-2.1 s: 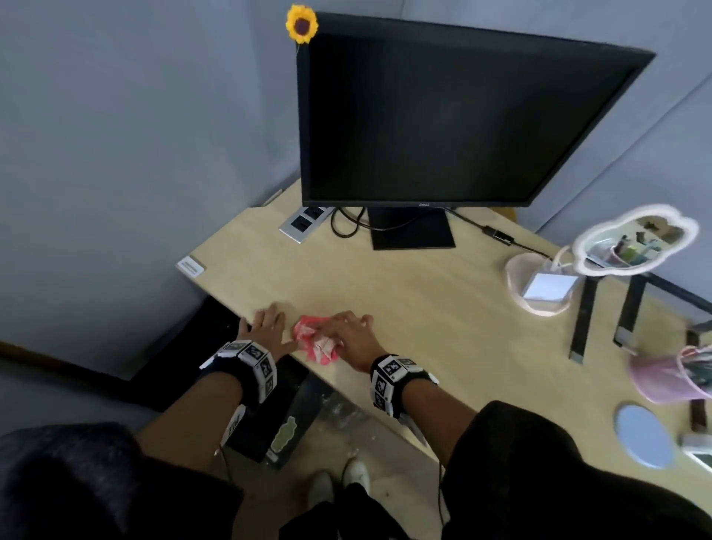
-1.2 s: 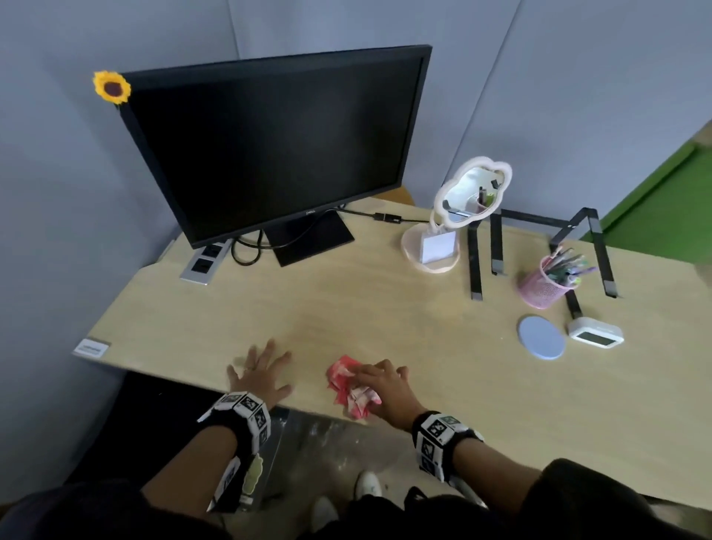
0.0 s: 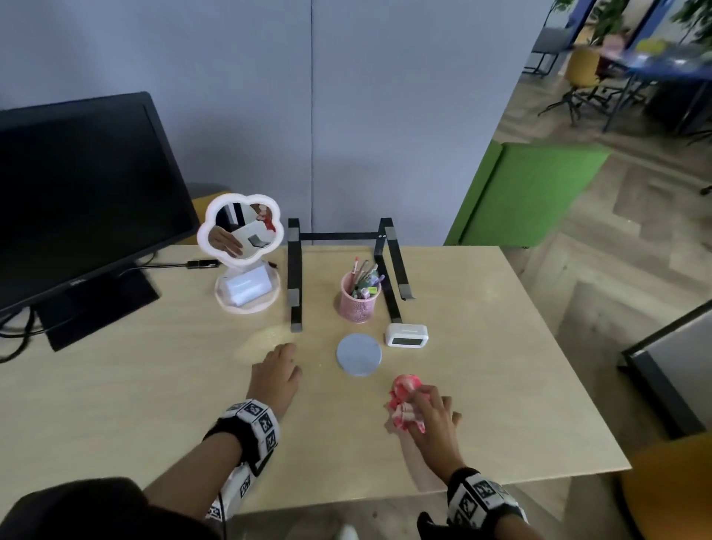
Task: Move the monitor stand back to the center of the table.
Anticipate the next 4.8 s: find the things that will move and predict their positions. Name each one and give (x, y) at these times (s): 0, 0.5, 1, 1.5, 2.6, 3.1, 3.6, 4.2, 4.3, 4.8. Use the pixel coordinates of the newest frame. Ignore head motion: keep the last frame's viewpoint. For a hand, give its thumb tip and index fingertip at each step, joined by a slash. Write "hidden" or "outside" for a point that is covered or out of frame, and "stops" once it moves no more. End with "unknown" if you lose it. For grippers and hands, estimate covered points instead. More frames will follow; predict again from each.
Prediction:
pink and white rag: (406, 402) (419, 412) stops
black metal monitor stand: (343, 258) (343, 258) (343, 260) (349, 259) (343, 257) (271, 318) (263, 352) stops
left hand: (298, 366)/(294, 357) (290, 277)/(282, 286) (294, 272)/(295, 284) (296, 273)/(299, 285) (262, 288)/(270, 302) (171, 364)/(178, 390) (170, 388)/(172, 412) (140, 351)/(143, 376) (137, 329)/(135, 358) (201, 275)/(191, 260)
right hand: (408, 429)/(403, 394) (420, 312)/(421, 317) (407, 265)/(404, 278) (407, 270)/(400, 287) (430, 276)/(420, 306) (348, 336)/(340, 357) (332, 378)/(323, 393) (357, 336)/(351, 341) (338, 306)/(334, 312) (257, 246)/(283, 209)

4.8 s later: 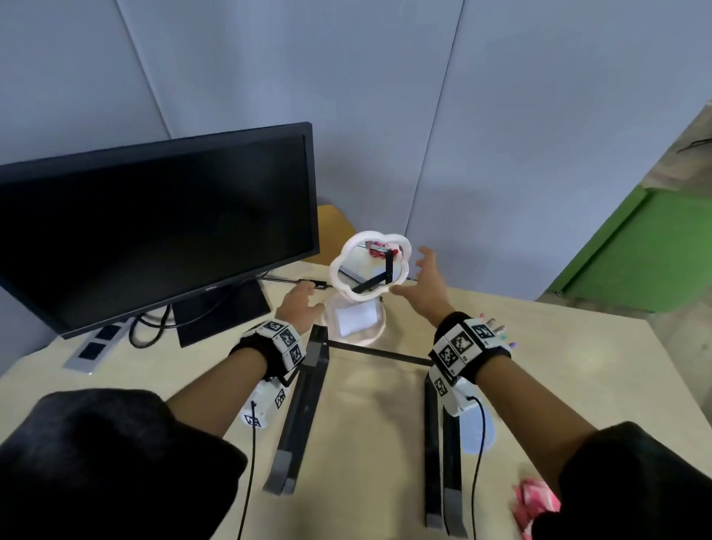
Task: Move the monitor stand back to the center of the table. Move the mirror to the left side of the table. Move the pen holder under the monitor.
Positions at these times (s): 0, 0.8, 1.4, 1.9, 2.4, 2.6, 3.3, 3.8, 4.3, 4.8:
white flower-shaped mirror with tray base: (366, 284) (361, 273) (178, 303) (69, 366) (81, 371) (80, 370) (89, 381) stops
pink pen holder with pens: (496, 334) (496, 334) (496, 334) (496, 334) (496, 334) (496, 334) (496, 334) (496, 334) (475, 353) (437, 275)
left hand: (322, 305)/(314, 287) (328, 281)/(331, 281) (125, 326)/(136, 325) outside/(15, 391) (28, 404)/(31, 403) (61, 416)/(34, 418) (288, 356)/(278, 332) (382, 378)/(389, 336) (379, 393)/(390, 340) (350, 331)/(350, 296)
right hand: (386, 289)/(417, 252) (380, 259)/(394, 237) (186, 284)/(196, 247) (70, 341)/(69, 310) (73, 353)/(75, 314) (86, 361)/(95, 298) (391, 323)/(403, 290) (478, 372)/(465, 319) (465, 360)/(464, 333) (432, 285)/(427, 252)

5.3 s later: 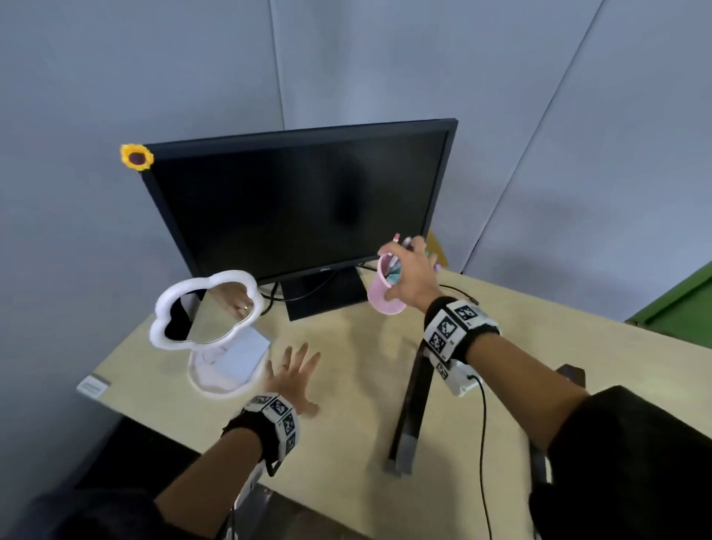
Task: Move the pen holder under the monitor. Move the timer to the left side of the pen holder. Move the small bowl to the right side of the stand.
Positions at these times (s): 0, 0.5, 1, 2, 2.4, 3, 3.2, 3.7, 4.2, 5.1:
pink pen holder with pens: (390, 284) (355, 323) stops
white digital timer: (646, 450) (646, 450) (646, 450) (646, 450) (642, 439) (448, 297) (405, 307) (322, 345) (317, 348) (317, 349)
left hand: (317, 406)/(317, 351) (302, 441)/(310, 374) (301, 440)/(307, 375) (390, 400)/(396, 378) (388, 409)/(398, 381) (422, 324)/(408, 284) (407, 323)/(402, 295) (305, 349)/(307, 333) (296, 354)/(304, 338) (441, 390)/(436, 348)
right hand: (386, 302)/(380, 259) (349, 324)/(342, 297) (376, 315)/(387, 268) (665, 467)/(650, 427) (658, 454)/(657, 441) (449, 311)/(448, 288) (397, 319)/(397, 296) (395, 359)/(398, 324) (419, 349)/(425, 356) (589, 421)/(588, 393)

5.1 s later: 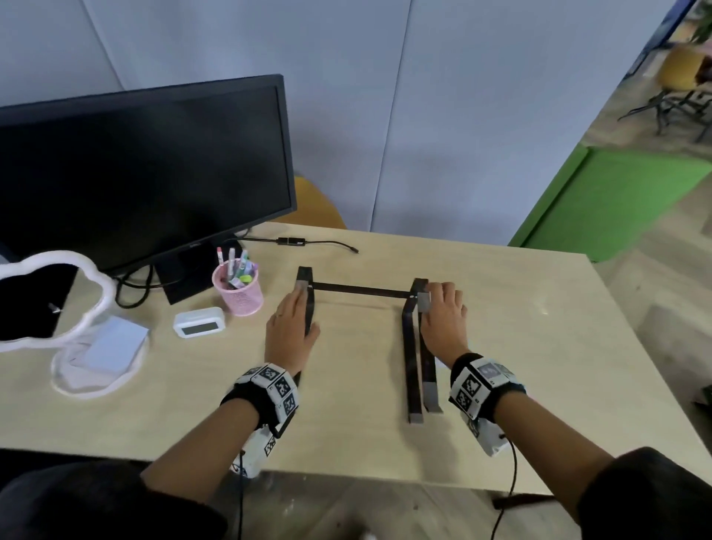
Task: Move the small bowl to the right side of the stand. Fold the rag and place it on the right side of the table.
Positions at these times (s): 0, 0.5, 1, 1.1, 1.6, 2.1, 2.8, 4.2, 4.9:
pink and white rag: (506, 402) (506, 402) (506, 402) (506, 402) (506, 402) (506, 402) (506, 402) (509, 410) (521, 403)
small round light blue dish: (442, 344) (442, 344) (442, 343) (449, 339) (410, 274) (256, 312) (238, 376) stops
left hand: (315, 324)/(305, 288) (314, 343)/(306, 297) (315, 341)/(303, 298) (318, 339)/(304, 297) (325, 306)/(316, 296) (241, 310)/(245, 320) (228, 382)/(222, 399) (503, 427)/(507, 403) (532, 428)/(521, 379)
right hand: (430, 315)/(428, 293) (422, 359)/(446, 326) (426, 359)/(462, 327) (434, 355)/(471, 325) (392, 303)/(426, 253) (244, 342)/(274, 278) (287, 361)/(304, 320) (509, 433)/(520, 402) (551, 392)/(536, 398)

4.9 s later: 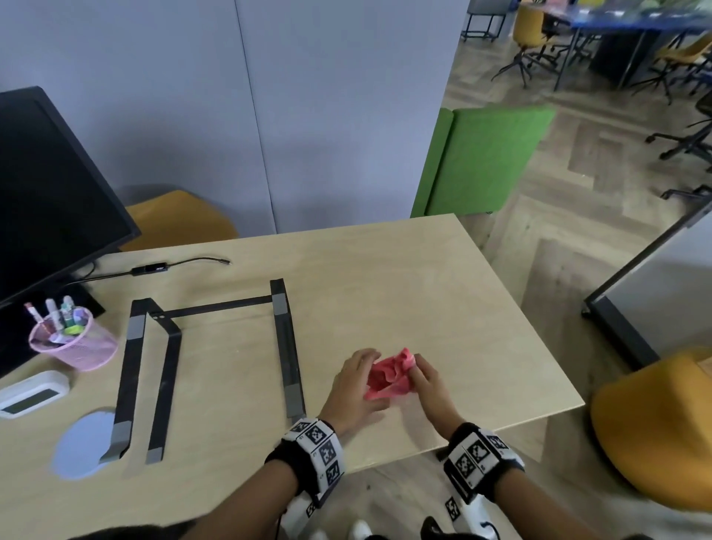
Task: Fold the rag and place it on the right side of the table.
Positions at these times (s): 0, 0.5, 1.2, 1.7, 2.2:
pink and white rag: (390, 375) (403, 372) (406, 394) (464, 388) (513, 381)
left hand: (394, 398)/(382, 354) (408, 370)/(392, 349) (398, 388)/(371, 367) (445, 385)/(452, 371) (502, 396)/(509, 379)
right hand: (405, 359)/(395, 368) (417, 340)/(403, 350) (430, 384)/(441, 373) (495, 381)/(498, 367) (540, 384)/(551, 357)

